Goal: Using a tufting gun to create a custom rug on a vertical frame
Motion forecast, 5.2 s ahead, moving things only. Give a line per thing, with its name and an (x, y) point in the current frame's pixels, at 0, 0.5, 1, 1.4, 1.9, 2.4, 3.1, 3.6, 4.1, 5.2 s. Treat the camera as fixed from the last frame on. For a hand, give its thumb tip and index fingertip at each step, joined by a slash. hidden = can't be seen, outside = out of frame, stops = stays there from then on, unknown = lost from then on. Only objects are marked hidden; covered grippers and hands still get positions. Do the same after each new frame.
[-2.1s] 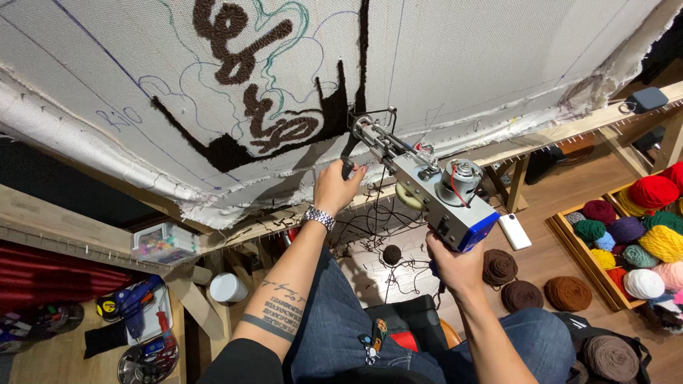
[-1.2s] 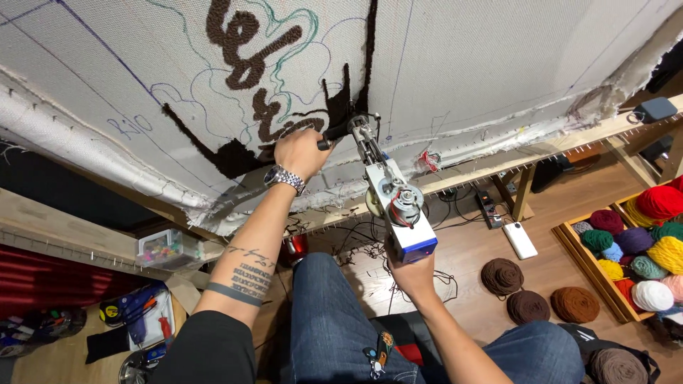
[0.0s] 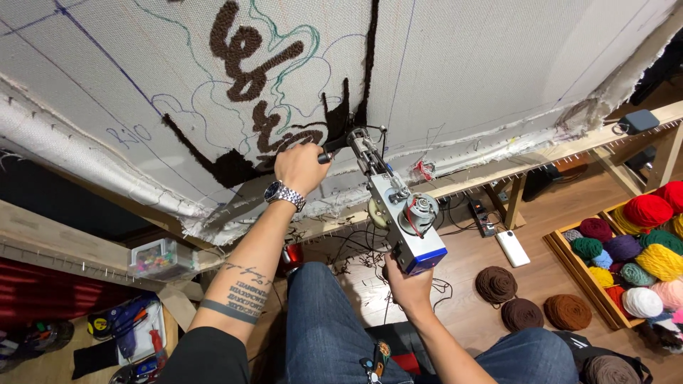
silver and blue tufting gun: (397, 206) (391, 197) (388, 197) (387, 196) (388, 195) (389, 193) (389, 188) (390, 185) (388, 182) (387, 176)
left hand: (324, 165)/(321, 173) (320, 151)/(318, 161) (318, 148)/(314, 159) (332, 144)/(314, 153) (331, 141)/(314, 152) (332, 139)/(311, 155) (330, 131)/(310, 149) (332, 128)/(308, 142) (330, 127)/(310, 130) (326, 114)/(304, 122)
right hand: (386, 266)/(391, 259) (378, 255)/(391, 241) (377, 258)/(386, 247) (378, 248)/(386, 244) (378, 246)/(387, 239) (380, 246)/(386, 242) (380, 245)/(388, 234) (380, 246)/(388, 234) (377, 249)/(385, 235) (370, 242)/(383, 230)

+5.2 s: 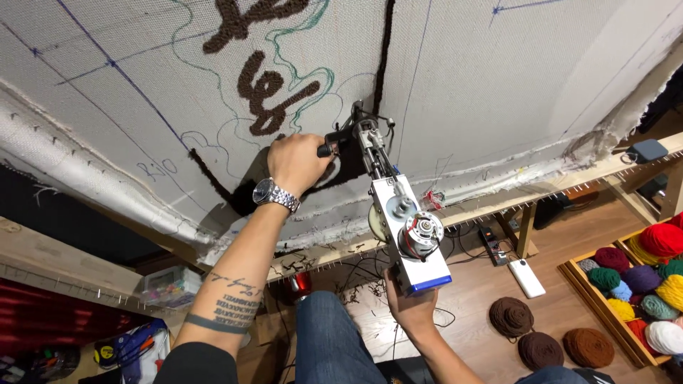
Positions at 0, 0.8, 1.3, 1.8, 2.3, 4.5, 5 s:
silver and blue tufting gun: (399, 208) (409, 213) (466, 241) (466, 250) (481, 251) (449, 241) (442, 239)
left hand: (341, 150)/(320, 157) (340, 153)/(327, 171) (411, 220)/(413, 198) (413, 238)/(414, 217) (375, 167)/(375, 169) (393, 215)/(387, 213) (402, 225)/(392, 215)
right hand: (383, 273)/(395, 261) (400, 291)/(415, 262) (468, 310)/(480, 290) (471, 320)/(478, 307) (483, 318)/(498, 301) (456, 303)/(467, 294) (447, 296)/(458, 281)

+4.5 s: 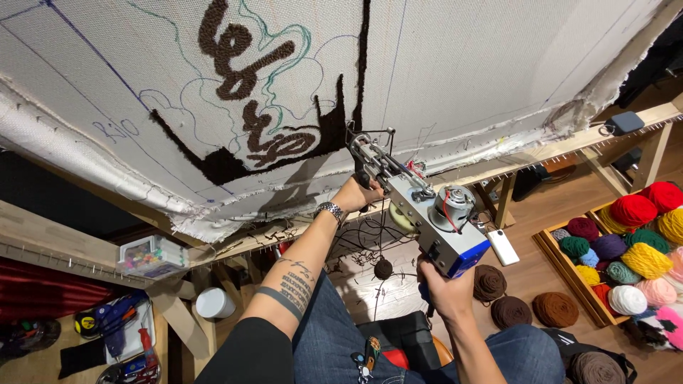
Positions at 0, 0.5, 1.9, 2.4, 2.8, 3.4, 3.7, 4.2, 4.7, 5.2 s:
silver and blue tufting gun: (422, 206) (415, 203) (410, 204) (386, 199) (378, 202) (381, 200) (380, 199) (378, 195) (377, 195) (376, 190)
left hand: (370, 182)/(364, 180) (378, 192)/(368, 182) (376, 187)/(367, 181) (328, 164)/(319, 176) (319, 160)/(312, 165) (326, 165)/(320, 174) (321, 160)/(314, 171) (321, 154)/(313, 164) (321, 151)/(311, 145) (319, 140)/(308, 157)
right hand: (424, 264)/(435, 255) (414, 256)/(427, 242) (408, 257)/(410, 260) (364, 238)/(361, 229) (356, 241)/(356, 235) (367, 255)/(379, 240) (367, 257)/(376, 246) (368, 247)/(377, 240) (370, 246)/(379, 230) (369, 245)/(376, 231)

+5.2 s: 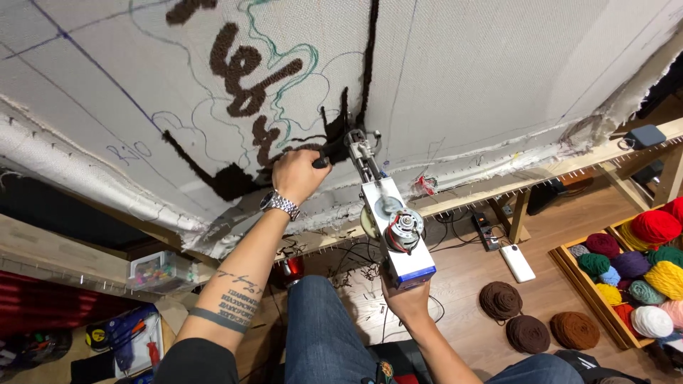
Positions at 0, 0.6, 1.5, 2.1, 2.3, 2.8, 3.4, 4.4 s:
silver and blue tufting gun: (388, 211) (387, 203) (384, 198) (383, 192) (383, 192) (395, 195) (463, 223) (518, 237)
left hand: (331, 160)/(319, 176) (331, 156)/(319, 157) (325, 146)/(314, 147) (321, 141)/(307, 141) (322, 137)/(307, 132) (328, 140)/(309, 158) (414, 202)/(417, 204) (442, 195)/(429, 197)
right hand: (382, 268)/(389, 254) (378, 266)/(386, 253) (373, 266)/(382, 251) (368, 267)/(378, 249) (368, 263)/(380, 247) (382, 276)/(397, 251) (462, 296)/(474, 277) (501, 304)/(499, 301)

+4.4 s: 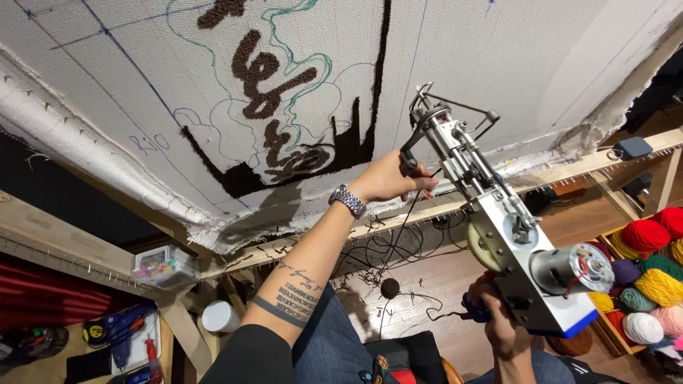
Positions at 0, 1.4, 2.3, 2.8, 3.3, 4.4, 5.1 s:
silver and blue tufting gun: (506, 228) (457, 230) (429, 224) (406, 220) (390, 214) (391, 210) (388, 205)
left hand: (436, 184)/(424, 187) (399, 219)/(398, 197) (394, 211)/(386, 205) (382, 204)/(378, 199) (341, 174)/(329, 179) (336, 169)/(328, 175) (334, 160)/(326, 158)
right hand: (490, 291)/(488, 288) (457, 297)/(465, 282) (431, 281)/(440, 269) (402, 280)/(418, 255) (373, 267)/(390, 254) (377, 262)/(388, 252) (377, 258)/(390, 249)

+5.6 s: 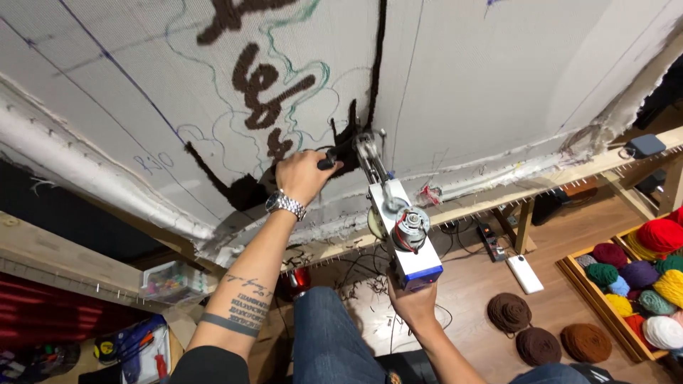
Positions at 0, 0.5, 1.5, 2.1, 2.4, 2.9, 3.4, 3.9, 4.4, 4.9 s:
silver and blue tufting gun: (395, 209) (393, 205) (395, 198) (393, 196) (395, 194) (395, 189) (395, 186) (396, 183) (400, 177) (403, 171)
left hand: (342, 163)/(323, 158) (339, 157)/(321, 149) (338, 151)/(319, 142) (337, 150)/(318, 141) (338, 150)/(319, 141) (338, 145)/(317, 137) (336, 141)/(315, 132) (337, 136)/(313, 129) (336, 130)/(315, 119) (334, 121)/(313, 117)
right hand: (388, 270)/(401, 255) (384, 270)/(394, 255) (383, 268)/(391, 252) (384, 264)/(392, 251) (386, 265)/(393, 252) (388, 261)/(395, 249) (385, 261)/(392, 249) (385, 263)/(399, 245) (391, 254)/(397, 250) (395, 249)/(399, 250)

